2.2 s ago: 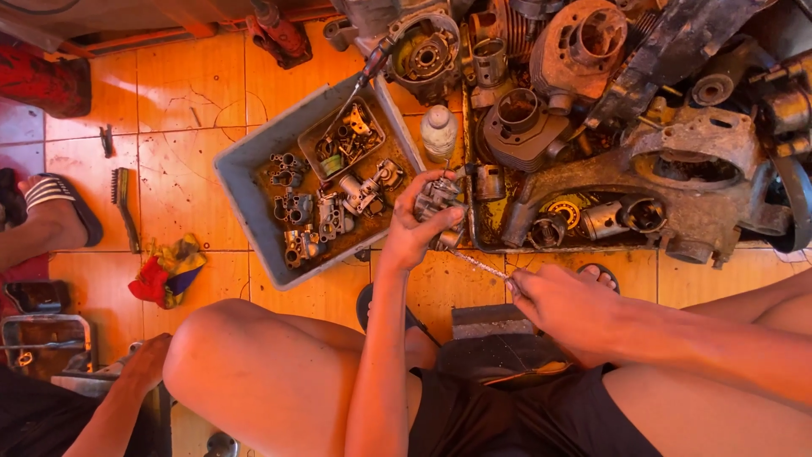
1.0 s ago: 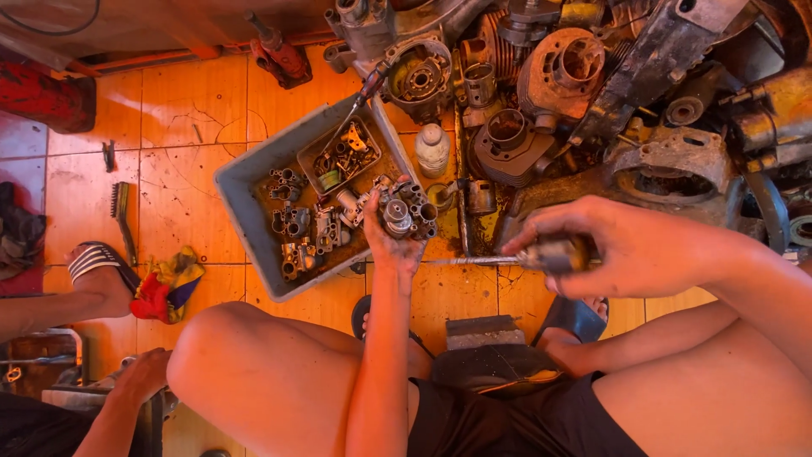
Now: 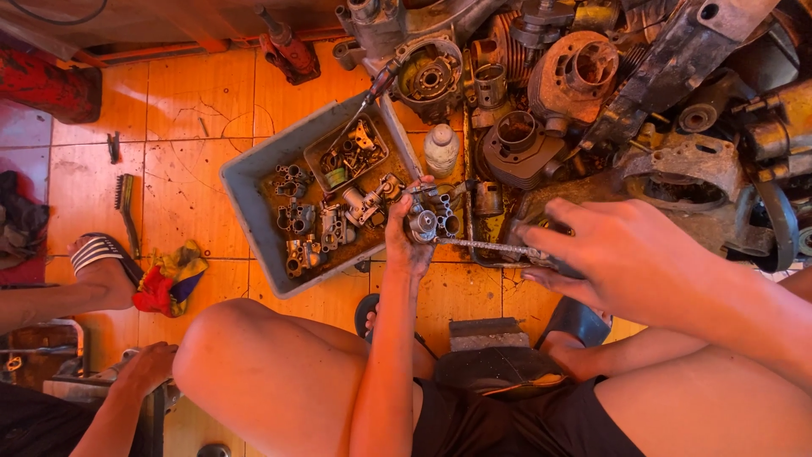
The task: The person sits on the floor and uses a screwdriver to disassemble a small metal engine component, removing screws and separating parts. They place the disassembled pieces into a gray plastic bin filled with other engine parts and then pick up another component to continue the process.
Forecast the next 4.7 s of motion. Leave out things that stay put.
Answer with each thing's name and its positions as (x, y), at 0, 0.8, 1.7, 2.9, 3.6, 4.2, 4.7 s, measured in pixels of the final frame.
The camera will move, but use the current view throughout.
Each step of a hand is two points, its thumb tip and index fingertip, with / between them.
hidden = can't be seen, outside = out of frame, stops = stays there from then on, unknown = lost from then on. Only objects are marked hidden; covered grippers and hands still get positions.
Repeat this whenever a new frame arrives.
small metal carburetor: (430, 216) (426, 223) (412, 218) (473, 210) (486, 213) (493, 223) (484, 230)
long screwdriver: (523, 251) (504, 267) (524, 213) (504, 162) (504, 154) (496, 163) (486, 183)
left hand: (411, 199)/(432, 176) (419, 215)/(426, 185) (364, 207)/(409, 182) (431, 197)/(451, 194) (437, 203)/(466, 205) (417, 188)/(459, 172) (453, 210)/(476, 201)
right hand: (540, 279)/(534, 235) (522, 281)/(529, 274) (554, 250)/(529, 223) (497, 188)/(496, 208) (469, 187)/(498, 174) (494, 171)/(498, 191) (505, 179)/(509, 174)

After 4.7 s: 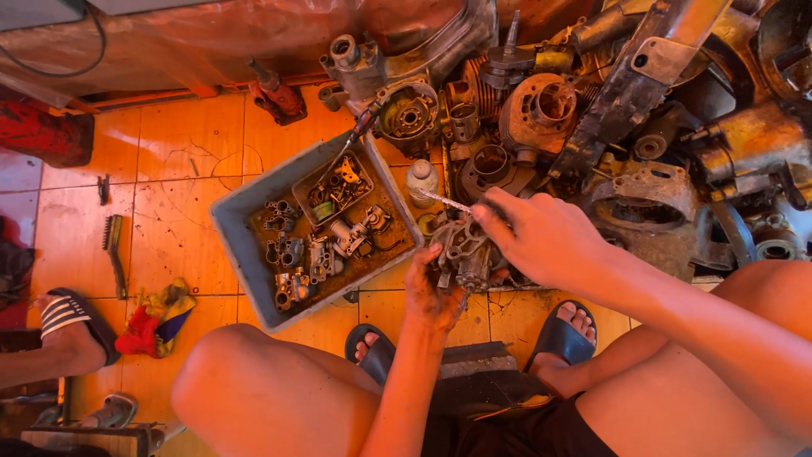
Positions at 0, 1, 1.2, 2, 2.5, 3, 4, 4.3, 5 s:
small metal carburetor: (467, 253) (398, 228) (399, 228) (389, 227) (377, 224) (383, 223) stops
long screwdriver: (467, 209) (491, 252) (489, 255) (481, 258) (481, 266) (488, 261) (482, 272) (485, 262) (495, 255)
left hand: (438, 234)/(459, 226) (375, 227)/(385, 218) (376, 226)/(390, 210) (369, 218)/(361, 210) (370, 230)/(353, 210) stops
right hand: (484, 206)/(488, 201) (526, 278)/(493, 253) (524, 281)/(490, 256) (507, 272)/(493, 276) (504, 296)/(493, 283) (501, 305)/(485, 253) (487, 326)/(500, 225) (508, 303)/(524, 274) (530, 282)/(549, 256)

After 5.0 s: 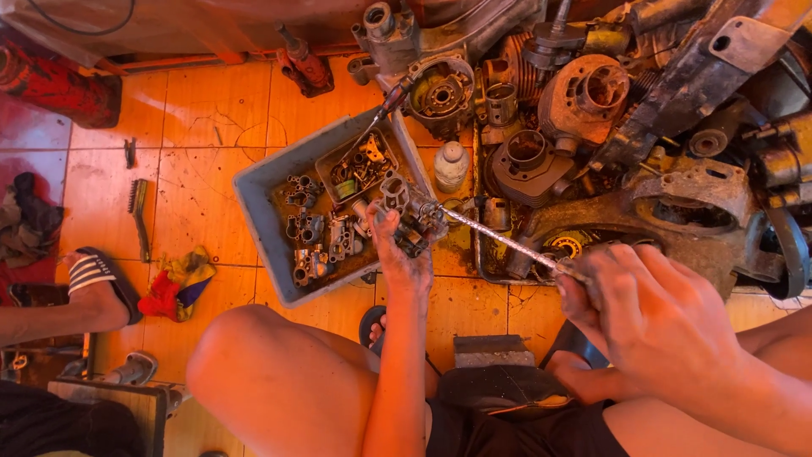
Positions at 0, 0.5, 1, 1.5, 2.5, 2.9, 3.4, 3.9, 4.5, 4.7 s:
small metal carburetor: (409, 213) (411, 212) (411, 215) (415, 215) (417, 220) (424, 221) (431, 217) (428, 220) stops
long screwdriver: (533, 254) (523, 262) (526, 256) (533, 253) (518, 263) (522, 266) (530, 280) (528, 271) (530, 272) (521, 277)
left hand: (394, 219)/(377, 199) (392, 217)/(378, 202) (395, 220)/(381, 204) (400, 222)/(381, 203) (399, 222)/(388, 207) (406, 222)/(393, 208) (414, 223)/(401, 206) (410, 222)/(399, 206) (410, 226)/(403, 213) (407, 225)/(407, 214)
right hand: (569, 285)/(596, 259) (524, 351)/(557, 228) (545, 305)/(567, 221) (562, 323)/(563, 258) (564, 360)/(533, 287) (540, 306)/(548, 264) (516, 376)/(554, 270) (505, 346)/(548, 234) (538, 303)/(554, 267) (551, 338)/(531, 316)

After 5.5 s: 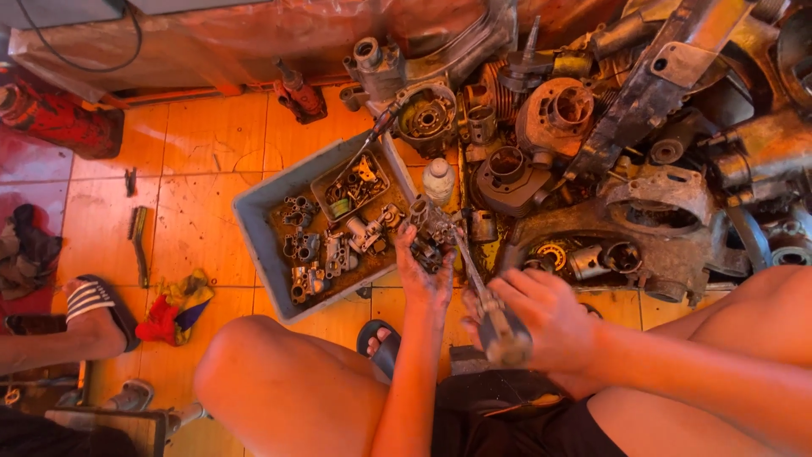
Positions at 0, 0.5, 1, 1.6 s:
small metal carburetor: (430, 231) (431, 249) (421, 246) (409, 250)
long screwdriver: (482, 292) (507, 294) (514, 303) (521, 315)
left hand: (411, 239)/(410, 228) (404, 237)/(427, 225) (397, 233)/(416, 227) (382, 236)/(404, 229)
right hand: (471, 339)/(478, 291) (503, 322)/(506, 268) (501, 337)/(491, 326) (531, 316)/(537, 313)

